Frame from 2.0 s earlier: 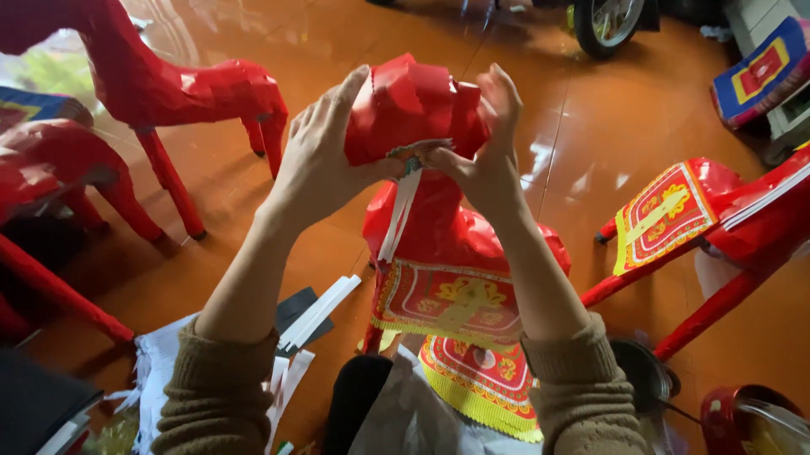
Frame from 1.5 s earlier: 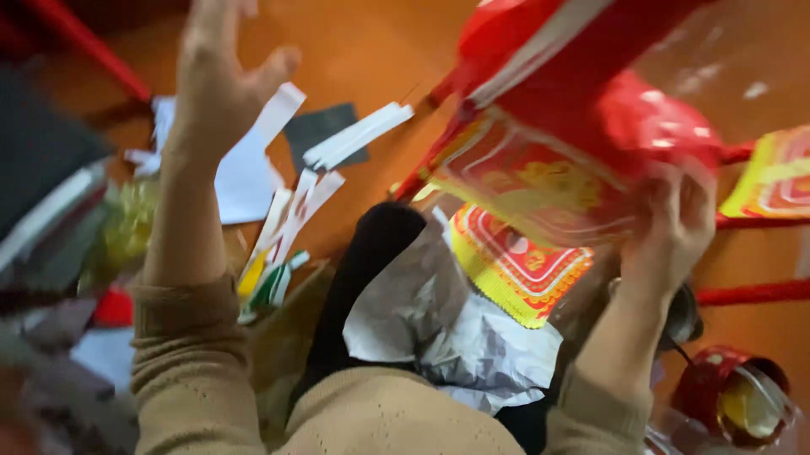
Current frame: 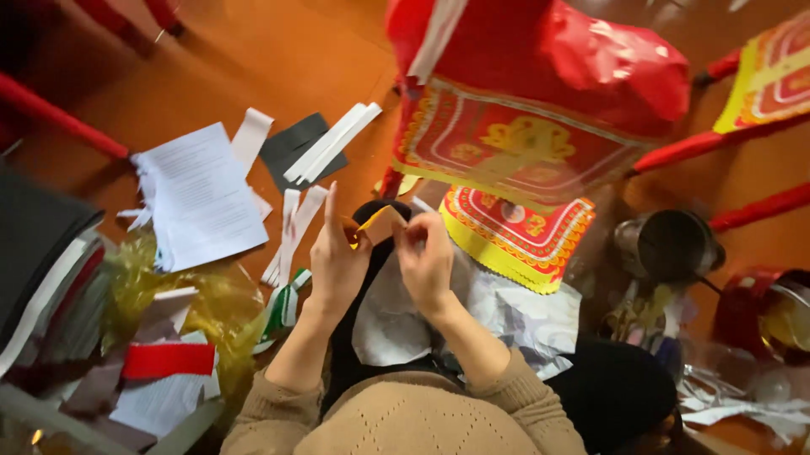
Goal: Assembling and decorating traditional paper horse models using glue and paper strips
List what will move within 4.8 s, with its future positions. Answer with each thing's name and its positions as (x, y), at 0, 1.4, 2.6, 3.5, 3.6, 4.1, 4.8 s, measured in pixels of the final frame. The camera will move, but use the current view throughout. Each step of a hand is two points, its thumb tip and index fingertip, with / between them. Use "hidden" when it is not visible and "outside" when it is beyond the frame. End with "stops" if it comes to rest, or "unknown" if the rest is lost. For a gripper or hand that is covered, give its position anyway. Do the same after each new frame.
yellow fringed paper strip: (382, 224) (451, 262) (531, 230) (522, 224) (525, 224) stops
yellow paper strip bundle: (361, 234) (198, 274) hidden hidden hidden hidden hidden
glue applicator stick: hidden hidden (671, 243) (635, 237) (639, 236) (547, 256) (577, 223)
left hand: (361, 237)/(331, 187) (147, 238)/(171, 237) (509, 246)/(503, 245) (500, 251)/(500, 237) stops
right hand: (390, 227)/(403, 232) (487, 248)/(483, 238) (645, 263)/(656, 258) (614, 259)/(614, 250) (622, 261)/(617, 251) (554, 289)/(547, 273) (575, 252)/(576, 239)

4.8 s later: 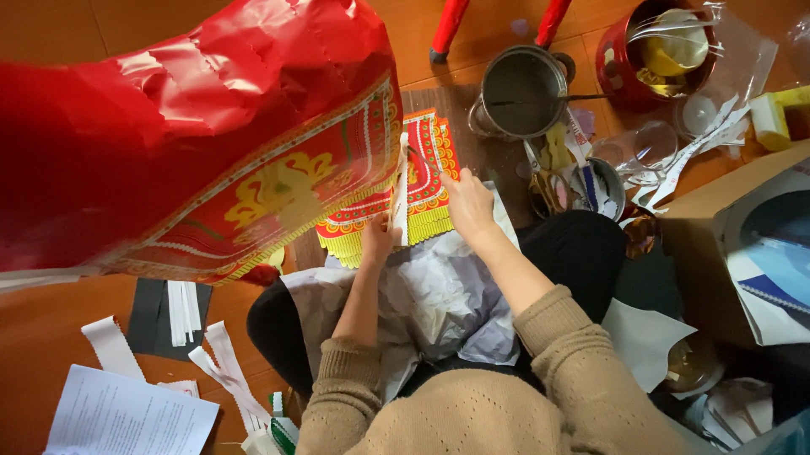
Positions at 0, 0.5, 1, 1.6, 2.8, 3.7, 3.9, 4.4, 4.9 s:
yellow fringed paper strip: (401, 190) (400, 187) (401, 188) (418, 197) (408, 190) stops
glue applicator stick: (430, 167) (428, 205) (432, 258) (497, 135) (426, 199) (422, 221) (422, 199) (427, 261) (446, 268)
left hand: (402, 229)/(395, 215) (401, 227)/(393, 214) (400, 229)/(394, 213) (417, 238)/(413, 226) (399, 219)/(400, 222) (401, 221)/(398, 223) (402, 222)/(401, 225) (387, 202)/(409, 208) (399, 230)/(398, 223)
right hand: (451, 191)/(441, 180) (457, 235)/(440, 219) (464, 294)/(450, 279) (495, 167)/(499, 155) (449, 219)/(438, 213) (452, 250)/(438, 239) (449, 236)/(434, 224) (459, 292)/(437, 274) (482, 303)/(465, 285)

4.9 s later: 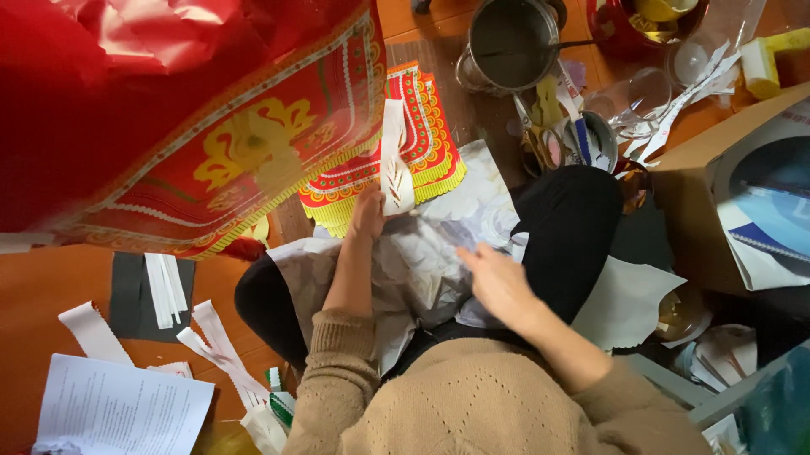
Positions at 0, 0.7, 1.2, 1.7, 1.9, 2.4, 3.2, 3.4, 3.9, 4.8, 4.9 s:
yellow fringed paper strip: (394, 157) (406, 165) (446, 162) (253, 260) outside hidden hidden hidden hidden hidden hidden
left hand: (386, 201)/(385, 194) (396, 173)/(403, 175) (387, 234)/(390, 198) (175, 349)/(116, 324) outside unknown
right hand: (476, 269)/(457, 253) (420, 189)/(422, 186) (540, 118)/(538, 96) (448, 52)/(459, 32) (274, 40)/outside unknown

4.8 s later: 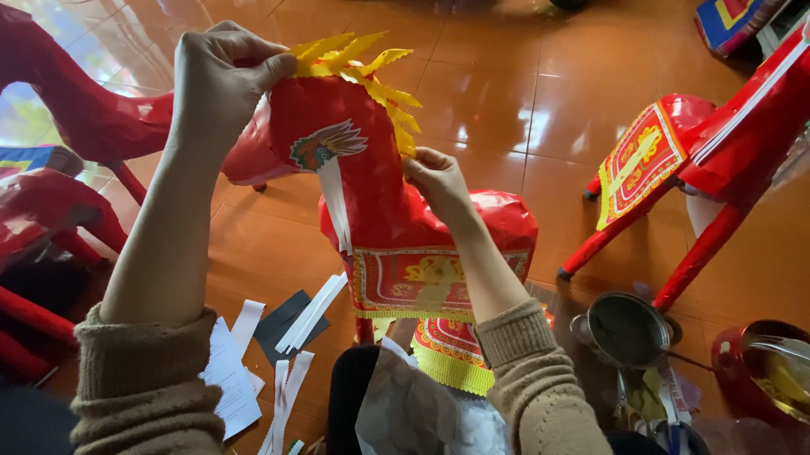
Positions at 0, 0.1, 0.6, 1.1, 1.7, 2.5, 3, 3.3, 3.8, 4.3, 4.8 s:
red paper horse: (399, 225) (399, 225) (399, 225) (399, 225) (399, 225) (399, 225) (399, 225) (399, 225) (440, 167) (481, 164) (463, 187)
crumpled white paper sheet: (424, 415) (424, 415) (424, 415) (424, 415) (424, 415) (424, 415) (424, 415) (424, 415) (424, 415) (424, 415) (472, 436)
left hand: (294, 57)/(290, 51) (293, 58)/(289, 49) (294, 59)/(285, 53) (292, 63)/(289, 52) (289, 61)/outside (292, 64)/(305, 66) unknown
right hand: (404, 162)/(402, 156) (401, 163)/(398, 155) (402, 167)/(401, 167) (408, 139)/(416, 110) (404, 170)/(405, 152) (437, 238)/(432, 229) (441, 290)/(436, 283) (418, 330)/(419, 327) (372, 299)/(360, 283) (401, 191)/(428, 182) (412, 182)/(415, 174)

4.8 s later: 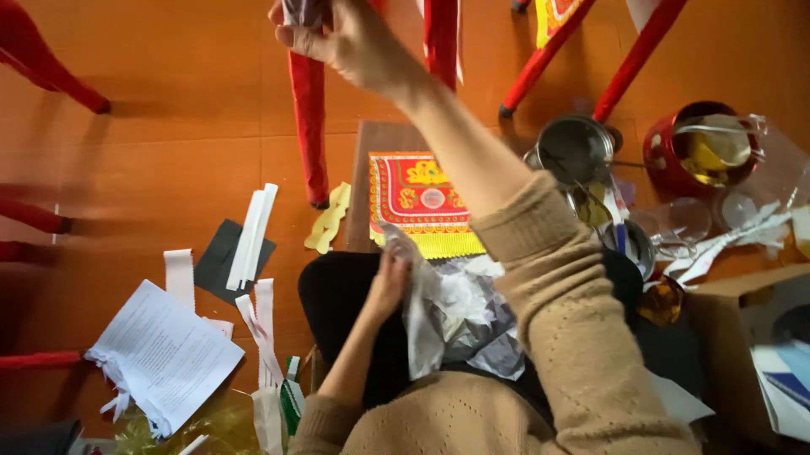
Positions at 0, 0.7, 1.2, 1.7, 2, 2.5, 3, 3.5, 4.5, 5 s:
red paper horse: (361, 19) (365, 99) (344, 130) (333, 156) (333, 156) (333, 156) (333, 156) (332, 142) (468, 116) (465, 119)
crumpled white paper sheet: (449, 310) (447, 299) (447, 299) (444, 293) (444, 294) (444, 322) (447, 310) (470, 302) stops
left hand: (401, 261)/(397, 243) (323, 231)/(291, 214) (318, 240)/(310, 242) (308, 287)/(302, 277) (374, 325)/(366, 302) (363, 326)/(358, 305) (446, 281)/(435, 276) (304, 265)/(300, 278) (392, 213)/(378, 211) (396, 215)/(382, 215)
right hand: (282, 36)/(283, 20) (445, 165)/(445, 141) (420, 171)/(425, 163) (393, 280)/(380, 263) (375, 332)/(362, 298) (393, 412)/(375, 392) (479, 340)/(482, 317) (447, 211)/(454, 171) (515, 194)/(538, 183) (521, 203)/(539, 181)

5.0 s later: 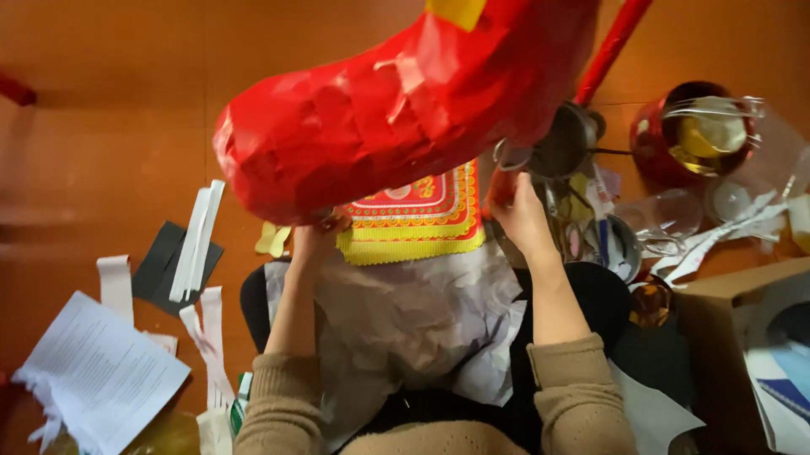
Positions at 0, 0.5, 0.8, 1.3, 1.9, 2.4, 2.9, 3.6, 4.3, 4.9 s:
red paper horse: (418, 107) (395, 104) (396, 106) (421, 75) (430, 68) (424, 77) (415, 79) (452, 68) (431, 81) (391, 77)
glue applicator stick: hidden (550, 183) (539, 178) (567, 143) outside outside (582, 66) (332, 215) (391, 188) (582, 156)
left hand: (352, 217)/(337, 218) (349, 232)/(339, 219) (357, 228)/(341, 211) (360, 216)/(351, 206) (355, 216)/(343, 201) (354, 217)/(346, 209) (362, 218)/(346, 200) (364, 221)/(352, 222) (365, 220)/(351, 211) (360, 221)/(344, 210)
right hand: (487, 202)/(507, 178) (567, 178)/(567, 180) (545, 196)/(547, 189) (573, 170)/(567, 169) (653, 118)/(646, 79) (651, 90)/(650, 59) (557, 161)/(547, 152) (384, 237)/(370, 231) (406, 229)/(404, 224) (601, 176)/(602, 162)

